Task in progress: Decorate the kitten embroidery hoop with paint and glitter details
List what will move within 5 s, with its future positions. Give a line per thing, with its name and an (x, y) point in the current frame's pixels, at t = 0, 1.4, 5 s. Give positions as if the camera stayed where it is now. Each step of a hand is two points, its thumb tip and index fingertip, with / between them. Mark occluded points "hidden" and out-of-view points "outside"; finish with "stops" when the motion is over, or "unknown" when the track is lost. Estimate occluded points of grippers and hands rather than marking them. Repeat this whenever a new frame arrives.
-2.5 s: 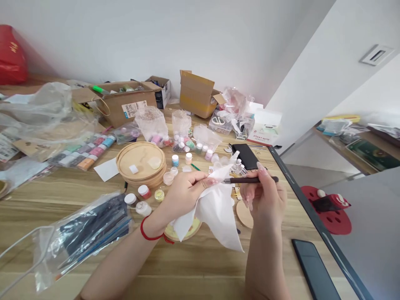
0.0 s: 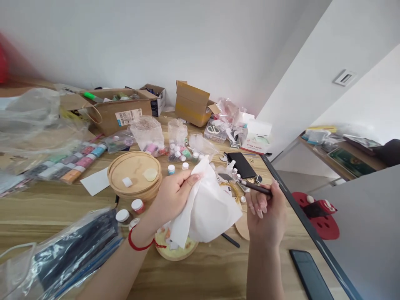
white tissue: (206, 207) (195, 221) hidden
black paintbrush: (256, 187) hidden (218, 186)
left hand: (198, 174)/(189, 191) (203, 177)/(206, 183) unknown
right hand: (278, 181)/(265, 193) (253, 204)/(244, 207) (225, 186)/(224, 195)

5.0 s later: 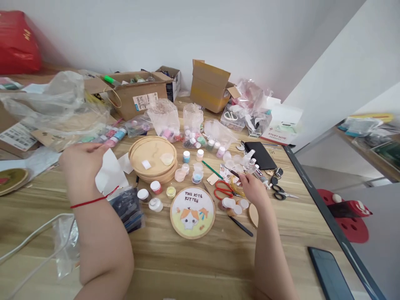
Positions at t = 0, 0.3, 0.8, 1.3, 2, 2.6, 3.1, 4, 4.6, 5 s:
black paintbrush: (236, 175) (228, 185) (228, 185) (228, 185) (228, 185) (228, 185) hidden hidden hidden hidden
yellow paint jar: (171, 193) (171, 193) (171, 193) (171, 192) (183, 186) (191, 180) (200, 173) (205, 175) (209, 173) (209, 171)
white jar lid: (146, 164) (146, 164) (143, 164) (140, 171) (178, 177) (190, 172) (199, 165) (206, 168) (210, 165) (206, 164)
right hand: (241, 175)/(239, 184) (236, 177)/(239, 181) (185, 201)/(182, 195) (173, 198)/(172, 190) (176, 194)/(185, 186) (183, 185)/(193, 179) (192, 179)/(200, 171) (197, 182)/(206, 174) (198, 180)/(210, 173) (200, 173)/(211, 167)

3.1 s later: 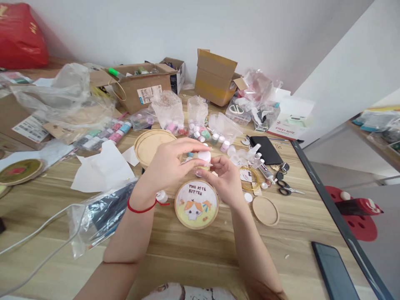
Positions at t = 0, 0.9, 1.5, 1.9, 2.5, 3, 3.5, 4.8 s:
yellow paint jar: (204, 165) (210, 167) (213, 165) (213, 163) (207, 163) (210, 161) (214, 160) (209, 167)
white jar lid: (204, 157) (210, 160) (214, 157) (211, 155) (207, 155) (210, 153) (215, 152) (210, 158)
left hand: (206, 160)/(210, 153) (211, 165)/(223, 155) (217, 163)/(219, 153) (213, 164)/(219, 149) (211, 161)/(221, 148) (226, 160)/(216, 150) (219, 159)/(219, 146) (213, 161)/(219, 146)
right hand: (196, 171)/(205, 163) (201, 173)/(211, 167) (202, 172)/(214, 166) (204, 165)/(216, 160) (199, 169)/(201, 163) (207, 166)/(210, 160) (206, 164)/(215, 163) (201, 173)/(201, 164)

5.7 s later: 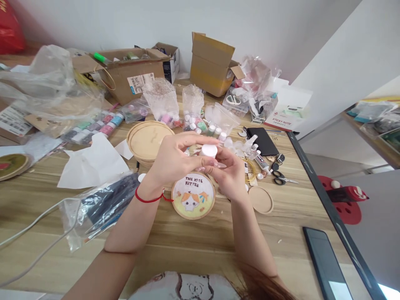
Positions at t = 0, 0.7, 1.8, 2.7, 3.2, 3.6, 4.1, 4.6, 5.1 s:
yellow paint jar: (208, 159) (146, 136) hidden hidden (147, 142) stops
white jar lid: (209, 150) (146, 129) hidden hidden (144, 135) stops
clear jar of white paint: (158, 188) (158, 188) (158, 188) (158, 188) (158, 188) (158, 188) (156, 189) (169, 196) (190, 208)
white jar lid: hidden hidden hidden hidden hidden hidden (266, 179) (265, 185) (197, 208)
left hand: (215, 159)/(221, 145) (155, 134)/(152, 128) unknown
right hand: (198, 166)/(204, 157) (240, 144)/(237, 158) (235, 148)/(233, 153) (250, 152)/(246, 161) (274, 165)/(273, 167) (268, 183)/(265, 172) (259, 179)/(262, 178) (262, 188)/(262, 180) (203, 212)/(189, 204)

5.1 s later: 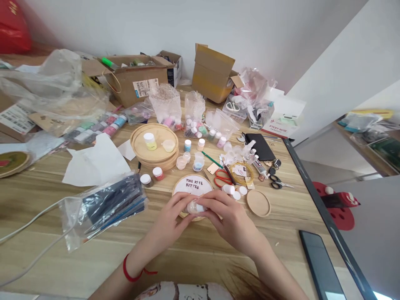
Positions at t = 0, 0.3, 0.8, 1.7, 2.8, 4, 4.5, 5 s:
clear jar of white paint: (193, 208) (187, 221) (183, 226) (192, 212) (199, 197) hidden hidden hidden
white jar lid: (199, 208) (194, 217) (189, 220) (200, 207) (204, 192) (226, 188) hidden hidden
left hand: (194, 212)/(198, 199) (197, 220)/(202, 206) (195, 227)/(202, 213) (193, 215)/(195, 178) (206, 200)/(197, 167) (189, 196)/(193, 190) (183, 193)/(186, 189) (181, 193)/(187, 191)
right hand: (205, 211)/(192, 203) (200, 218)/(182, 216) (191, 225)/(181, 218) (199, 205)/(199, 211) (206, 181)/(215, 193) (227, 193)/(226, 190) (196, 156)/(189, 154) unknown

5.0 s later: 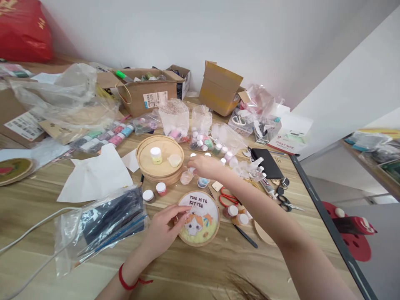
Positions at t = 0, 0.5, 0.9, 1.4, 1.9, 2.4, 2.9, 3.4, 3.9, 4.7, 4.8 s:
clear jar of white paint: hidden hidden hidden hidden (193, 221) (196, 220) (196, 223) (197, 227) (206, 152) (199, 160) hidden
translucent jar lid: (191, 171) (190, 171) (190, 172) (195, 186) (201, 211) (204, 213) (203, 219) (200, 222) (207, 147) (199, 156) hidden
left hand: (187, 214)/(193, 212) (188, 216)/(193, 213) (188, 217)/(193, 213) (187, 207)/(193, 199) (190, 211)/(203, 219) (194, 211)/(203, 226) (195, 210)/(201, 232) (197, 213)/(197, 234) (170, 203)/(173, 198) (175, 206)/(179, 204) (176, 206)/(180, 205)

